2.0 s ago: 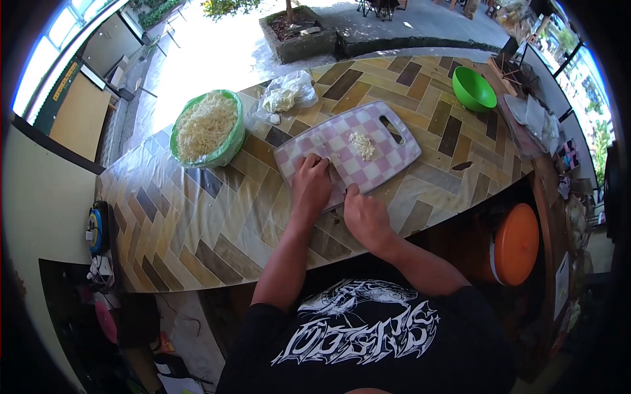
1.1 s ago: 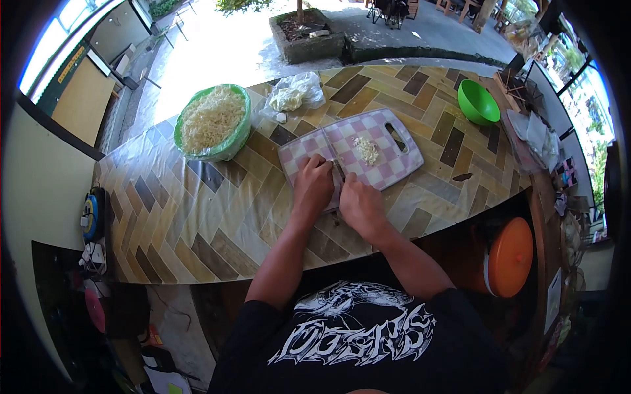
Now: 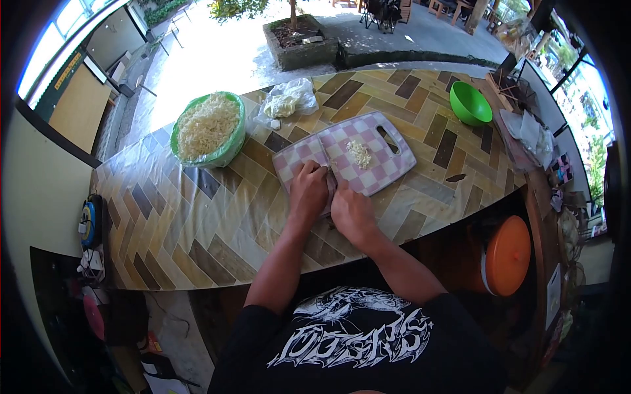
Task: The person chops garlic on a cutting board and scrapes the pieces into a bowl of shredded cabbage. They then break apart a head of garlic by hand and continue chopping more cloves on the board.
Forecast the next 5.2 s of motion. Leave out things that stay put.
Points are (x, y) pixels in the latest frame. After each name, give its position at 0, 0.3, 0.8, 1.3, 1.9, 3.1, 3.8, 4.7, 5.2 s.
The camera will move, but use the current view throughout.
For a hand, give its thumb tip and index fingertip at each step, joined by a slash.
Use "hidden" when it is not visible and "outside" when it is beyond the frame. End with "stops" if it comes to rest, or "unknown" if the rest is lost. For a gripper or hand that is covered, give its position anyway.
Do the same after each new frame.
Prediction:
kitchen knife with black handle: (330, 167) (332, 173) (334, 181) (332, 182) (328, 171) (324, 168) (325, 175) (323, 169) (325, 169)
right hand: (342, 198)/(345, 195) (341, 199)/(346, 200) (345, 210)/(349, 208) (343, 210)/(347, 209) (338, 196)/(341, 195) (335, 195)/(338, 194) (336, 205)/(340, 202) (334, 200)/(337, 197) (333, 193)/(337, 191)

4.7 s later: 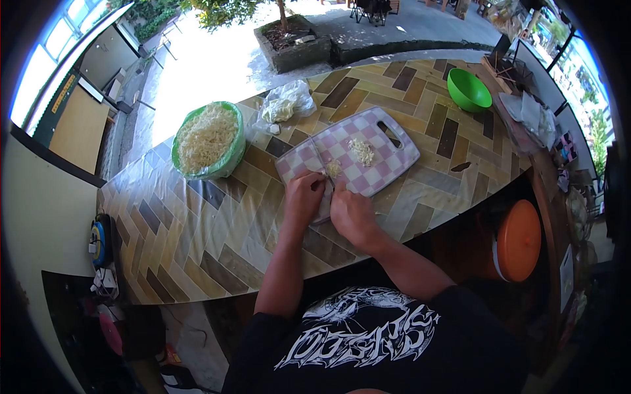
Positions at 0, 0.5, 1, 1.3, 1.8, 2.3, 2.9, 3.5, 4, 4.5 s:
kitchen knife with black handle: (326, 170) (328, 170) (330, 176) (327, 172) (325, 178) (365, 173) (335, 185) (327, 178) stops
right hand: (339, 200)/(343, 198) (338, 193)/(342, 192) (343, 201)/(348, 198) (338, 198)/(342, 195) (336, 201)/(339, 199) (372, 198)/(381, 197) (347, 207)/(355, 208) (341, 202)/(344, 200) (337, 207)/(341, 204) (337, 208)/(342, 203)

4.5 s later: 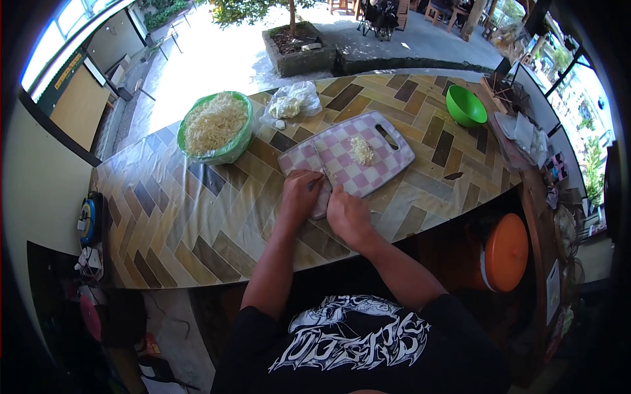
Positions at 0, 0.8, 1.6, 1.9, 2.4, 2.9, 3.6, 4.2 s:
kitchen knife with black handle: (326, 173) (324, 170) (329, 175) (328, 175) (328, 177) (326, 175) (365, 184) (342, 177)
right hand: (336, 202)/(340, 199) (334, 198)/(339, 197) (342, 202)/(345, 198) (340, 199)/(344, 196) (340, 203)/(344, 202) (336, 203)/(340, 201) (370, 202)/(379, 205) (351, 197)/(361, 199)

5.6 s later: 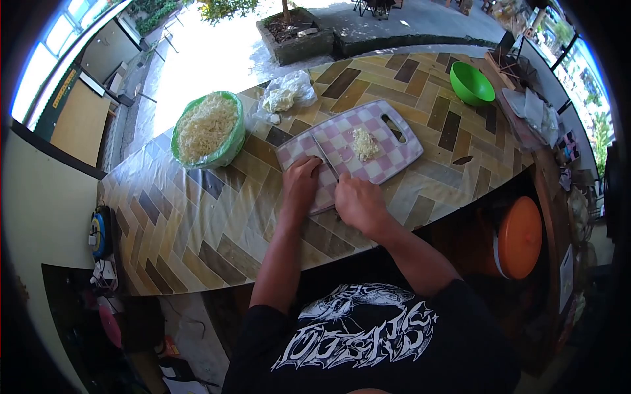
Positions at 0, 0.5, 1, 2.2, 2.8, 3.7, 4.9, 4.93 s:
kitchen knife with black handle: (329, 164) (327, 166) (327, 170) (323, 160) (321, 167) (320, 169) (386, 144) (389, 142)
left hand: (319, 166)/(321, 161) (319, 166)/(320, 162) (319, 167)/(316, 162) (314, 167)/(311, 162) (314, 168)/(313, 163) (313, 170)/(311, 166) (302, 171)/(284, 157) (300, 170)/(283, 157)
right hand: (344, 188)/(346, 187) (342, 193)/(344, 192) (342, 197)/(345, 193) (336, 185)/(340, 182) (335, 196)/(339, 192) (330, 198)/(336, 193) (399, 168)/(404, 164) (401, 164)/(405, 160)

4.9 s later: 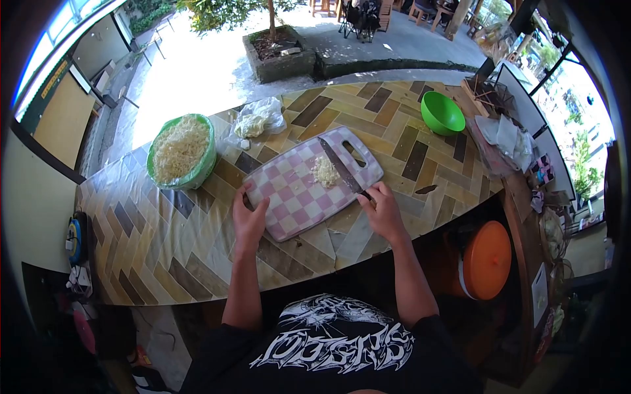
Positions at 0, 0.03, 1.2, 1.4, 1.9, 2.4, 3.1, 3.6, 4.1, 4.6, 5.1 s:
pink and white checkered cutting board: (313, 183) (313, 183) (287, 180) (236, 169) (153, 139) (145, 109) (151, 105) (153, 102) (154, 102) (143, 101) (130, 117)
kitchen knife with black handle: (347, 175) (351, 173) (327, 150) (280, 132) (188, 83) (179, 80) (180, 94) (177, 99) (194, 61) (182, 108) (189, 134)
pile of chopped garlic: (325, 171) (325, 171) (299, 164) (247, 147) (163, 125) (164, 106) hidden hidden hidden hidden hidden
left hand: (266, 198)/(250, 184) (264, 197)/(249, 184) (241, 228)/(239, 224) (189, 224)/(188, 216) (106, 180)/(109, 176) (103, 142)/(108, 137) (110, 138)/(113, 133) (111, 133)/(114, 128) (110, 137)/(112, 130) (104, 137)/(104, 133) (99, 152)/(100, 148)
right hand: (359, 199)/(364, 195) (361, 195)/(366, 190) (355, 176)/(355, 170) (315, 157)/(314, 149) (218, 84)/(216, 78) (205, 74)/(202, 69) (207, 89)/(203, 84) (208, 85)/(195, 82) (217, 68)/(214, 61) (207, 101)/(201, 95) (207, 120)/(209, 119)

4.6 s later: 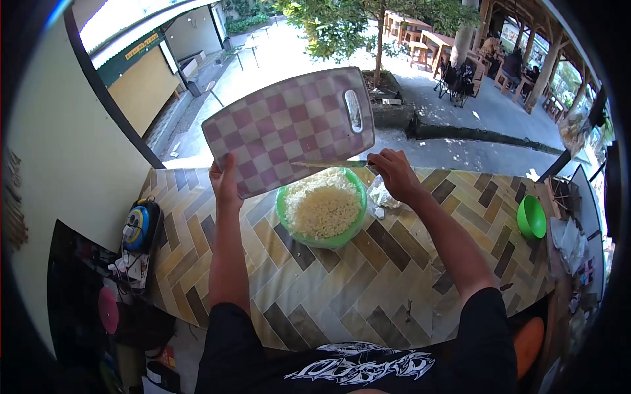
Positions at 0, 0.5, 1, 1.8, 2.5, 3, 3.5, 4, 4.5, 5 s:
pink and white checkered cutting board: (290, 131) (267, 142) (266, 143) (264, 138) (269, 138) (322, 151) (372, 173) (428, 249) (434, 261) (432, 261)
kitchen knife with black handle: (342, 164) (344, 190) (331, 178) (345, 190) (353, 176) (344, 167) (416, 217) (461, 234) (446, 250) (458, 256)
left hand: (231, 154)/(230, 148) (219, 168)/(220, 163) (223, 169)/(222, 166) (223, 170)/(221, 166) (221, 173)/(221, 168) (267, 186)/(267, 179) (322, 202)/(322, 196) (395, 251)/(392, 250) (400, 267)/(390, 253) (400, 237)/(397, 219)
right hand: (374, 168)/(368, 159) (367, 187)/(366, 184) (353, 176)/(351, 173) (368, 193)/(368, 187) (380, 193)/(379, 191) (381, 197)/(381, 197) (458, 241)/(455, 241) (490, 263)/(493, 254) (475, 276)/(480, 264) (452, 250)/(455, 233)

